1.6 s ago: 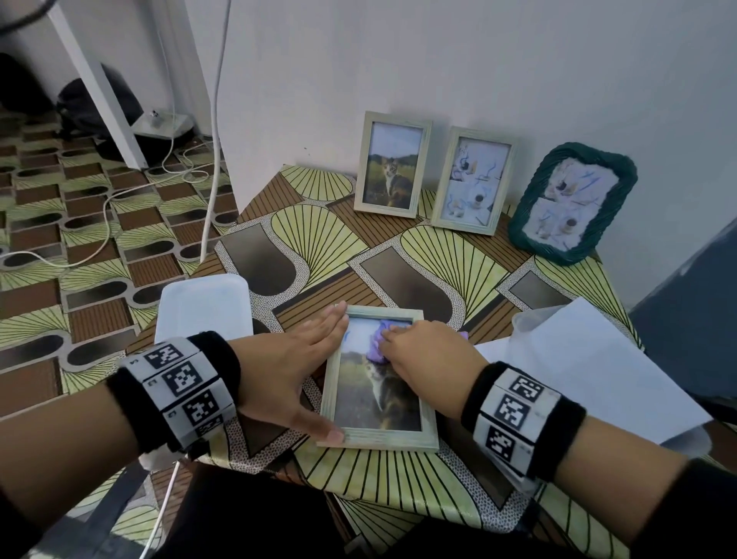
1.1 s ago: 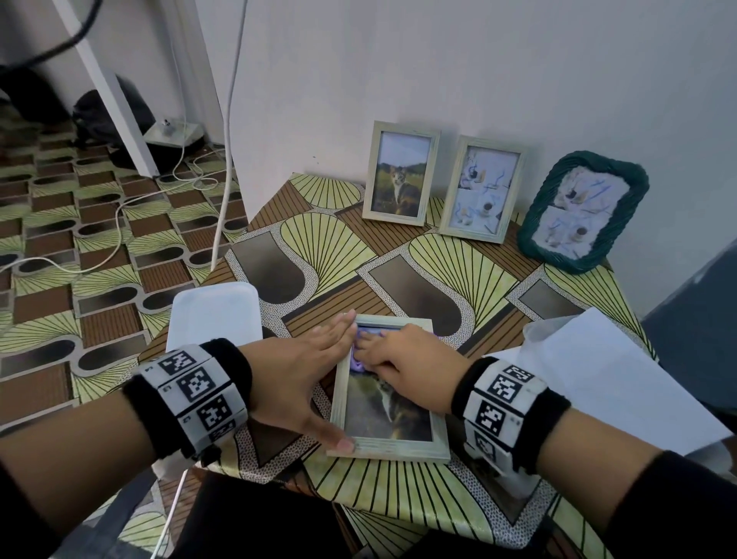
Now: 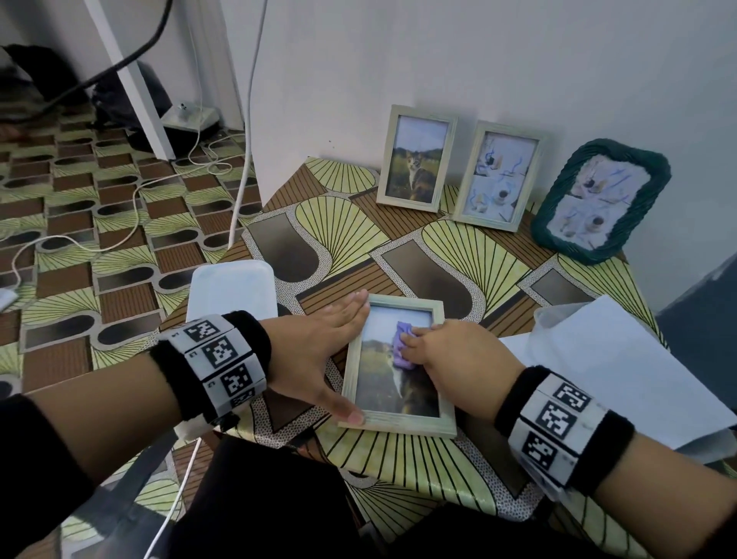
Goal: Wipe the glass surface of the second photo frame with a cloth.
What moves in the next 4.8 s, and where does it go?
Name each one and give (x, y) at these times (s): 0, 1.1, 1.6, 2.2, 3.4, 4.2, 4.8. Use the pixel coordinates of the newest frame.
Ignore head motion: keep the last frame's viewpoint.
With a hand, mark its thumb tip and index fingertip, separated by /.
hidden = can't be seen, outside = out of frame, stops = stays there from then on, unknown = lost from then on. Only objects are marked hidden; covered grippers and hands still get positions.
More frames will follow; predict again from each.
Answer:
pale wooden frame with cat photo: (398, 365) (395, 364) (399, 365) (398, 367) (397, 366) (407, 385) (396, 366)
purple-pink cloth: (404, 345) (403, 389) (389, 327) (394, 355) (435, 341) (451, 350) (287, 241)
left hand: (361, 419)/(371, 297) (360, 418)/(372, 298) (364, 418)/(374, 297) (361, 419)/(373, 298) (384, 378)/(399, 285) (426, 336)/(418, 343) (242, 235)/(281, 218)
right hand: (420, 357)/(401, 354) (432, 403)/(420, 411) (403, 332)/(389, 332) (399, 375)/(358, 370) (455, 295)/(446, 285) (500, 331)/(471, 333) (457, 327)/(440, 328)

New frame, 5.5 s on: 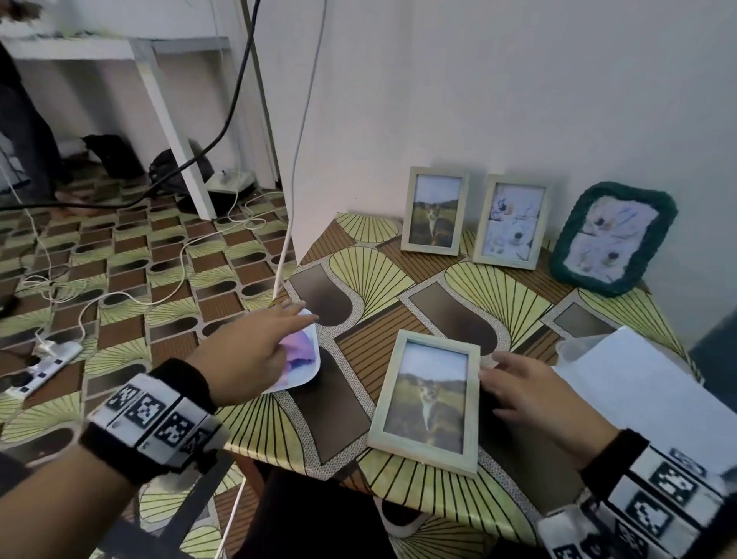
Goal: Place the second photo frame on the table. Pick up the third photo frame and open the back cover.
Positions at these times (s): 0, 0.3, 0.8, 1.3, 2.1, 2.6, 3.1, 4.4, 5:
pale wooden frame with cat photo: (427, 400) (429, 398) (475, 313) (499, 245) (427, 243) (374, 206) (360, 197) (356, 207) (356, 207)
left hand: (282, 342)/(318, 308) (402, 392)/(375, 396) (418, 332)/(420, 288) (438, 257)/(440, 215) (381, 260)/(387, 227) (343, 210)/(337, 176) (338, 202)/(327, 176) (397, 190)/(396, 193) (492, 212)/(477, 197)
right hand: (476, 368)/(481, 366) (473, 387)/(473, 371) (534, 295)/(513, 286) (546, 228)/(531, 230) (468, 222)/(463, 208) (406, 188)/(404, 172) (387, 184)/(383, 169) (461, 172)/(457, 169) (556, 211)/(551, 217)

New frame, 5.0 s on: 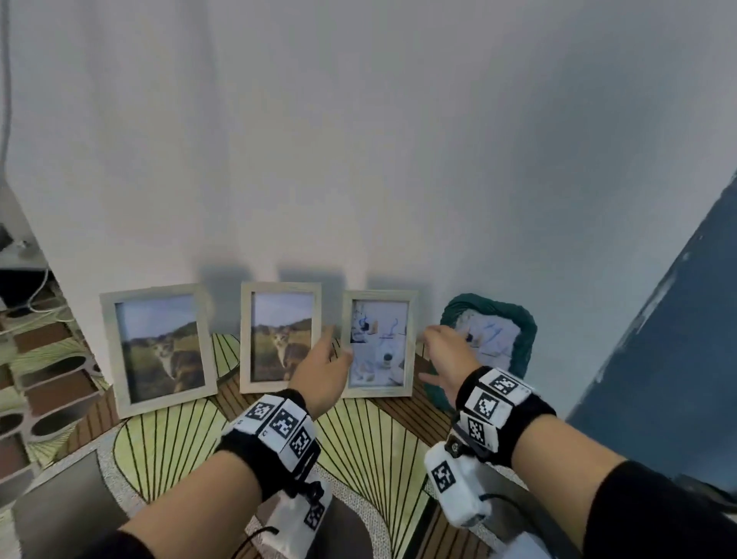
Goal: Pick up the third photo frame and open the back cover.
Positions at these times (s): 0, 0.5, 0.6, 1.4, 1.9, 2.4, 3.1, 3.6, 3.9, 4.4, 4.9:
pale wooden photo frame: (379, 343) (374, 339) (375, 331) outside outside outside outside outside outside outside outside
scribbled photo print with white back: (379, 343) (374, 339) (374, 331) outside outside outside hidden hidden hidden hidden hidden
left hand: (351, 344)/(333, 318) (338, 348)/(329, 320) (335, 342)/(328, 310) outside outside outside outside outside outside outside outside
right hand: (424, 335)/(420, 335) (407, 342)/(399, 346) (412, 335)/(409, 348) outside outside outside outside outside outside outside outside

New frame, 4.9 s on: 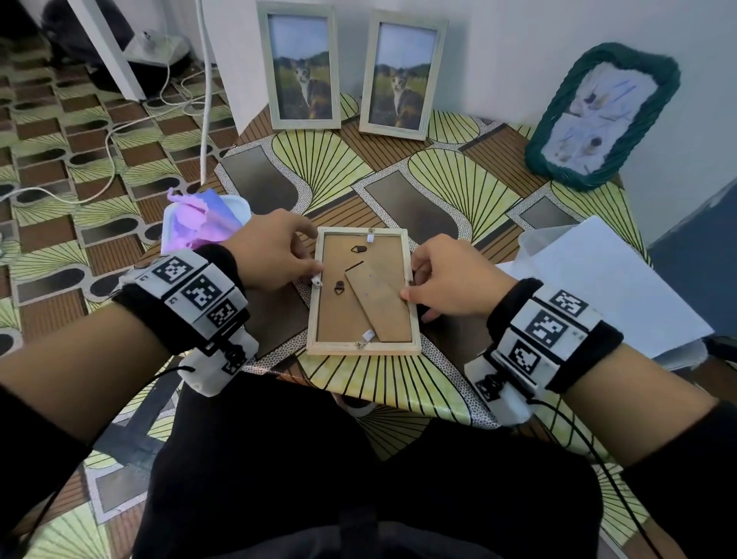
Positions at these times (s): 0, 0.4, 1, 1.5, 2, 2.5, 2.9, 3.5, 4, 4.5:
pale wooden photo frame: (363, 290) (363, 290) (365, 292) (364, 292) (363, 295) (360, 302) (374, 307) stops
brown frame backing board: (363, 289) (363, 291) (365, 291) (364, 291) (363, 294) (360, 303) (374, 308) stops
left hand: (325, 264)/(319, 235) (326, 260)/(322, 242) (318, 289)/(331, 268) (315, 291)/(325, 263) (319, 320)/(328, 275) (308, 346)/(302, 289) (323, 309)/(322, 254) (321, 305)/(318, 261) (312, 282)/(307, 267) (321, 282)/(309, 263)
right hand: (402, 292)/(408, 284) (401, 293)/(408, 287) (397, 271)/(394, 241) (397, 274)/(396, 248) (396, 254)/(394, 231) (419, 279)/(417, 274) (439, 307)/(445, 308) (423, 291)/(458, 307) (437, 295)/(447, 306) (434, 293)/(449, 301)

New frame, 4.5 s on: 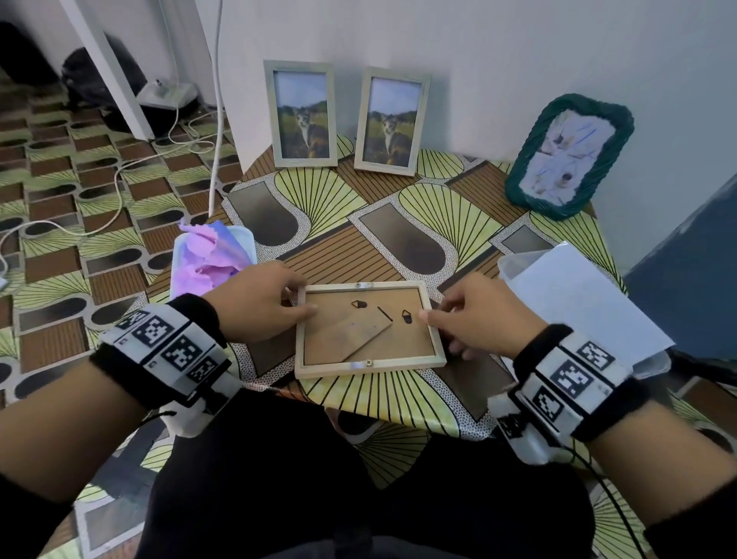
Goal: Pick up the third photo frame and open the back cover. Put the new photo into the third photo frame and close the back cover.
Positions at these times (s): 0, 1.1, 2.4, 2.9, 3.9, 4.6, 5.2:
pale wooden photo frame: (368, 327) (376, 322) (379, 326) (382, 325) (390, 328) stops
brown frame backing board: (368, 326) (377, 319) (401, 305) (331, 268) (338, 330) stops
left hand: (318, 304)/(307, 286) (342, 330)/(343, 324) (391, 289)/(406, 278) (319, 251)/(343, 244) (355, 286)/(356, 280) (376, 289)/(361, 276) (376, 291)/(362, 276)
right hand: (422, 312)/(437, 321) (418, 324)/(411, 296) (431, 324)/(413, 287) (419, 341)/(416, 288) (429, 306)/(426, 289) (413, 313)/(426, 287) (411, 314)/(424, 287)

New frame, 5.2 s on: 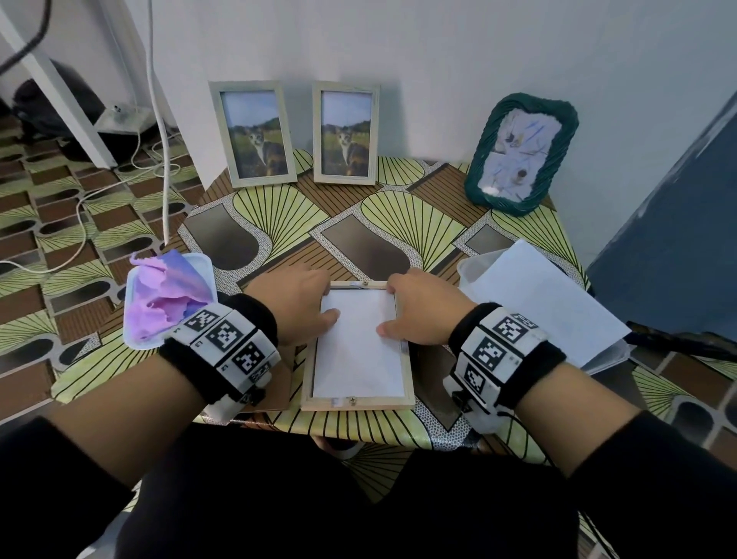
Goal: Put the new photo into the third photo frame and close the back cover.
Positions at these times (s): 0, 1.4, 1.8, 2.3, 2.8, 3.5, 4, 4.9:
scribbled photo print with white back: (358, 343) (359, 346) (359, 343) (358, 330) (342, 255) (450, 319) (491, 340) (479, 354)
white paper sheets: (541, 303) (541, 303) (541, 303) (541, 303) (541, 303) (553, 305) (556, 299) (547, 302)
left hand: (339, 307)/(325, 293) (339, 312)/(322, 290) (335, 311)/(324, 287) (337, 292)/(330, 271) (308, 211)/(310, 193) (420, 273)/(419, 261) (455, 296)/(449, 276) (493, 271)/(461, 237)
right hand: (377, 327)/(389, 297) (372, 324)/(387, 292) (376, 308)/(385, 277) (396, 329)/(387, 308) (413, 309)/(408, 305) (523, 315)/(522, 343) (542, 306)/(527, 330) (512, 326)/(512, 350)

